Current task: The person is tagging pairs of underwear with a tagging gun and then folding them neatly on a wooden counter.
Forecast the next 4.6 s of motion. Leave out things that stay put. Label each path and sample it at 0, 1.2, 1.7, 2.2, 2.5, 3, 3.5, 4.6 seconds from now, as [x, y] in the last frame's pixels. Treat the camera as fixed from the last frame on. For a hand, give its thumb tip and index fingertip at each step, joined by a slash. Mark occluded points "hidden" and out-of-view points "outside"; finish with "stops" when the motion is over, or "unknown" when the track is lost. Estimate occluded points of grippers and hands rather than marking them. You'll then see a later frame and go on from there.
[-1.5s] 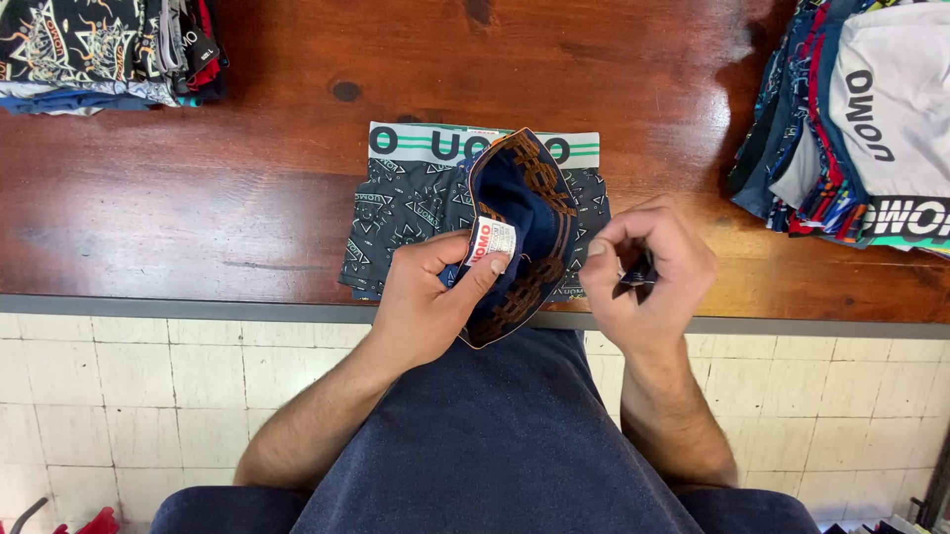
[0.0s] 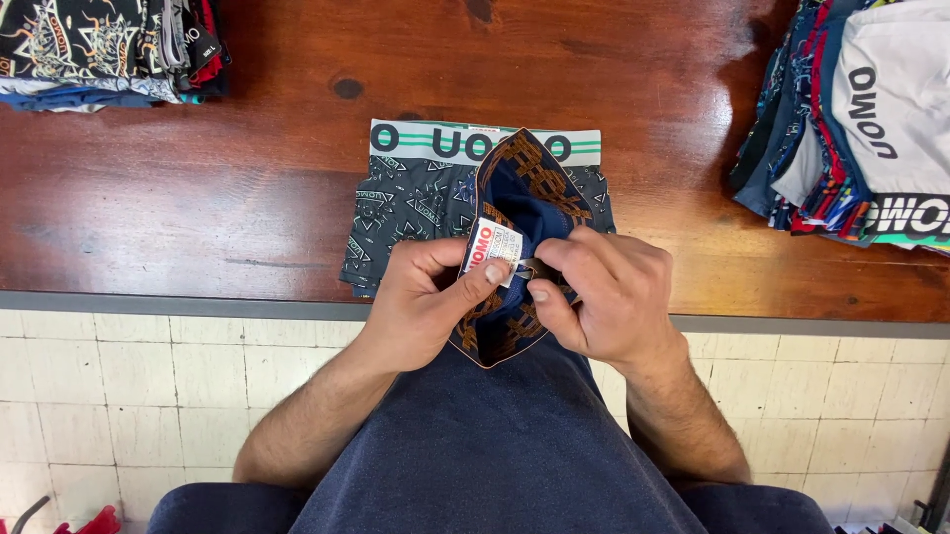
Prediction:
blue boxer briefs with orange waistband: [522, 245] [520, 244] [530, 267] [509, 296] [551, 214] [505, 250] [463, 229] [496, 278]
blue-handled thread snips: [540, 271] [547, 272] [598, 278] [586, 285] [613, 304] [536, 357] [560, 336] [549, 307]
left hand: [499, 268]/[512, 273] [495, 268]/[508, 271] [503, 281]/[521, 278] [510, 344]/[521, 298] [470, 278]/[476, 294] [453, 232]/[470, 247] [461, 261]/[468, 248] [495, 317]/[501, 319]
right hand: [532, 284]/[540, 252] [538, 282]/[541, 255] [560, 304]/[566, 243] [530, 303]/[531, 281] [564, 261]/[580, 255] [525, 290]/[522, 303] [553, 381]/[521, 296] [559, 317]/[533, 297]

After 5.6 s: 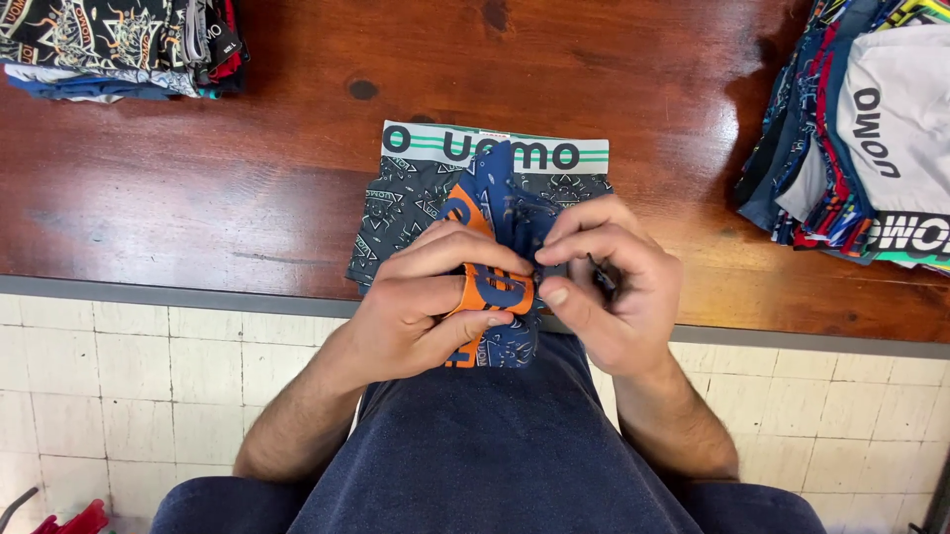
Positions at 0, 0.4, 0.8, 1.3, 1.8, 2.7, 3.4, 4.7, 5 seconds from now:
blue boxer briefs with orange waistband: [497, 260] [502, 266] [498, 269] [502, 282] stops
blue-handled thread snips: [601, 276] [597, 301] [581, 299] [562, 311] [557, 323] [548, 328] [547, 317] stops
left hand: [507, 321]/[516, 304] [503, 313]/[498, 313] [494, 319]/[503, 310] [494, 314]/[490, 330] [503, 324]/[496, 336] [505, 327]/[491, 338] [514, 322]/[447, 335] [515, 323]/[457, 340] [514, 324]/[468, 338]
right hand: [549, 286]/[543, 258] [528, 326]/[522, 287] [553, 292]/[558, 303] [564, 327]/[541, 290] [546, 334]/[529, 299] [547, 335]/[535, 311] [542, 327]/[543, 299] [552, 329]/[549, 305] [541, 330]/[550, 298]

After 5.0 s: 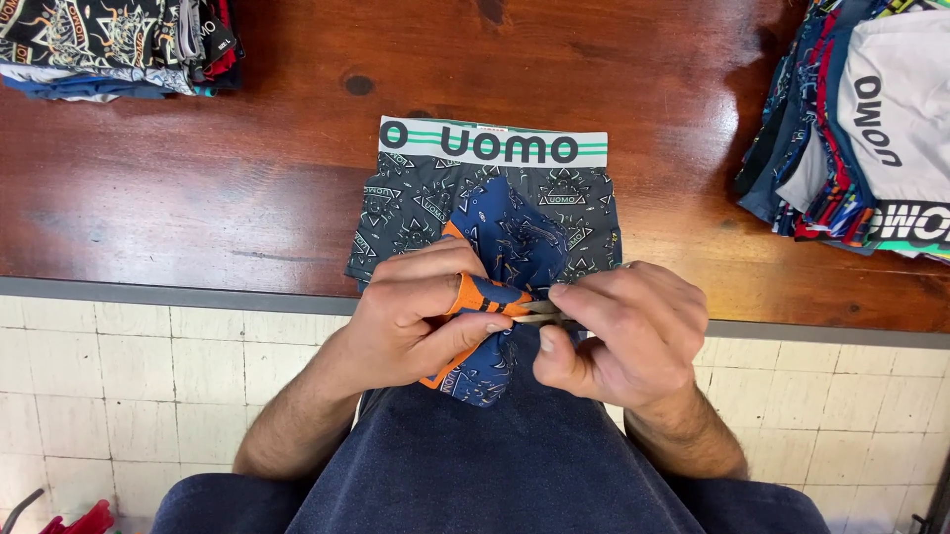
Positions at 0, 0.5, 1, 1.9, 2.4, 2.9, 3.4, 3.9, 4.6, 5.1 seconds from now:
blue boxer briefs with orange waistband: [496, 282] [498, 280] [467, 205] [499, 214] [503, 216] [508, 215] [507, 207] stops
blue-handled thread snips: [546, 313] [627, 317] [585, 313] [705, 161] [687, 185] [695, 193] stops
left hand: [511, 318]/[465, 333] [459, 295]/[505, 264] [464, 211]/[470, 221] [389, 134]/[377, 115] [402, 196]/[395, 183] [455, 281]/[428, 299] [450, 273]/[458, 266] [458, 240]/[468, 227] [467, 236]/[466, 266] [458, 219]/[482, 218]
right hand: [538, 324]/[546, 291] [619, 347]/[609, 289] [558, 266]/[588, 305] [661, 149]/[663, 160] [666, 203]/[699, 189] [518, 301]/[526, 319] [530, 285]/[542, 304] [533, 283]/[531, 289] [525, 282]/[515, 296] [549, 246]/[509, 262]

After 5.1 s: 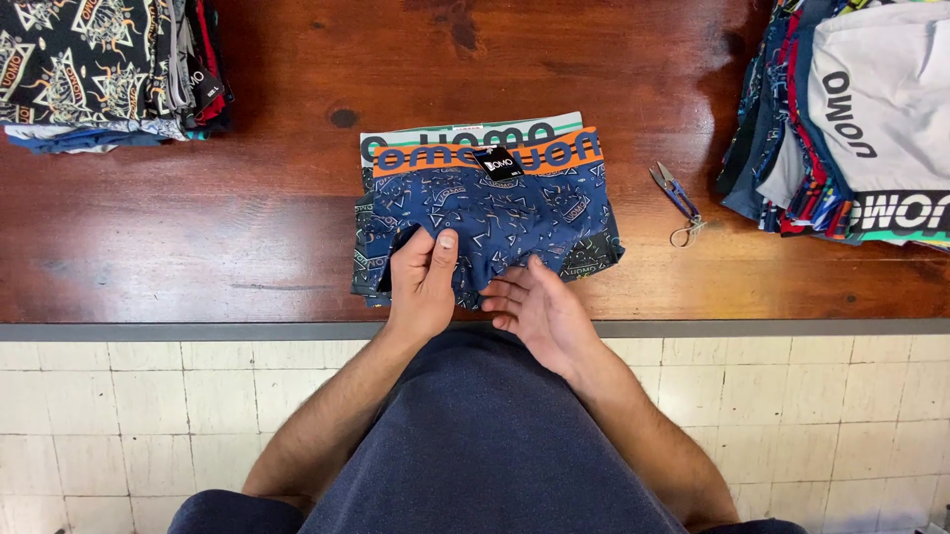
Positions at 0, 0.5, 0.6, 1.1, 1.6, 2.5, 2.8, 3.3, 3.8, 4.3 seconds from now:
blue boxer briefs with orange waistband: [490, 215] [495, 222] [495, 223] [465, 234] [486, 242] [448, 243] [453, 248] [456, 257] [457, 258] [444, 260]
left hand: [443, 237]/[466, 235] [414, 227]/[435, 210] [414, 232]/[433, 216] [416, 231]/[438, 216] [407, 238]/[414, 212] [377, 213]/[379, 188] [400, 211]/[404, 195] [394, 215]/[423, 228] [425, 239]/[424, 210] [420, 263]/[408, 212]
right hand: [534, 257]/[497, 276] [566, 239]/[569, 262] [595, 236]/[593, 256] [516, 260]/[530, 234] [558, 280]/[567, 280] [499, 265]/[495, 235] [493, 290]/[501, 245] [518, 258]/[517, 270] [536, 274]/[526, 247] [502, 372]/[484, 251]

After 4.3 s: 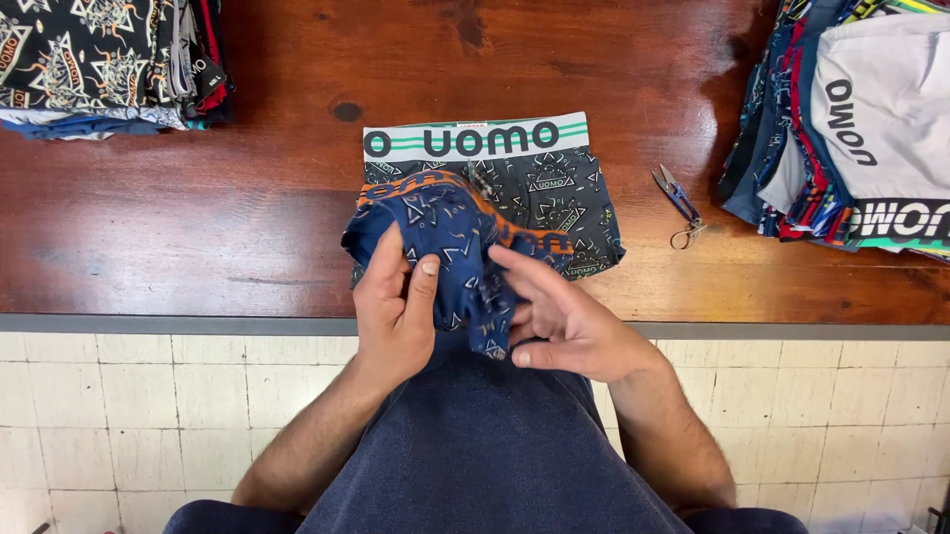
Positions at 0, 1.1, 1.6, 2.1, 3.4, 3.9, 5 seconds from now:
blue boxer briefs with orange waistband: [450, 255] [504, 227] [490, 260] [482, 256] [521, 298] [488, 264] [483, 275]
left hand: [426, 257]/[415, 206] [396, 239]/[406, 222] [420, 264]/[432, 214] [437, 290]/[413, 198] [522, 310]/[528, 319] [526, 310]/[536, 308] [521, 316]/[532, 317]
right hand: [507, 369]/[490, 247] [582, 262]/[581, 225] [517, 311]/[540, 215] [534, 342]/[567, 206] [554, 306]/[548, 239] [564, 316]/[568, 283] [555, 290]/[563, 299]

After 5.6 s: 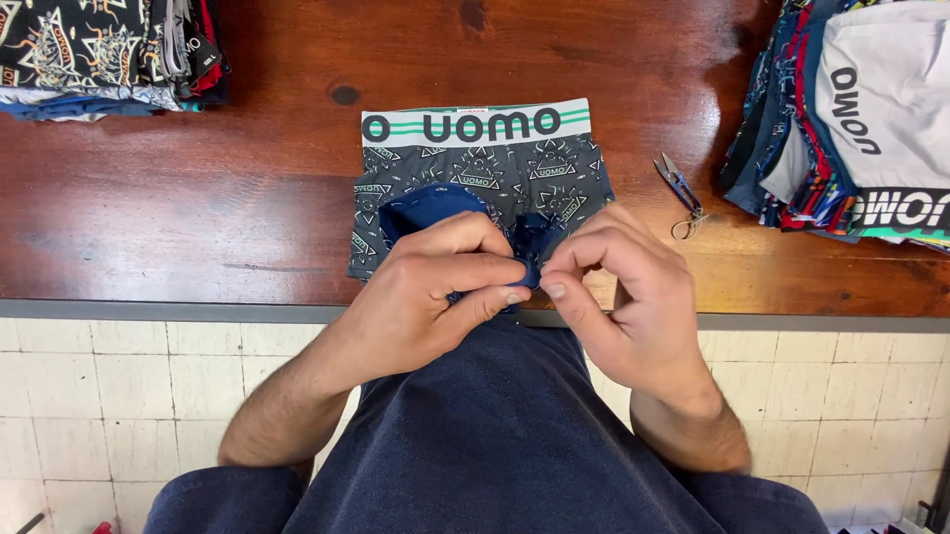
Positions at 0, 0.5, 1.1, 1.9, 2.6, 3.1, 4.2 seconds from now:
blue-handled thread snips: [678, 187] [678, 187] [671, 192] [667, 195] [583, 315] [574, 311] [563, 316]
left hand: [524, 293]/[530, 285] [519, 274]/[519, 278] [511, 278]/[520, 270] [504, 306]/[503, 293] [525, 322]/[524, 303] stops
right hand: [548, 271]/[558, 278] [521, 281]/[530, 249] [654, 192]/[651, 196] [673, 207]/[675, 195] [567, 324]/[574, 294] [560, 316]/[557, 291] [548, 310]/[552, 299]

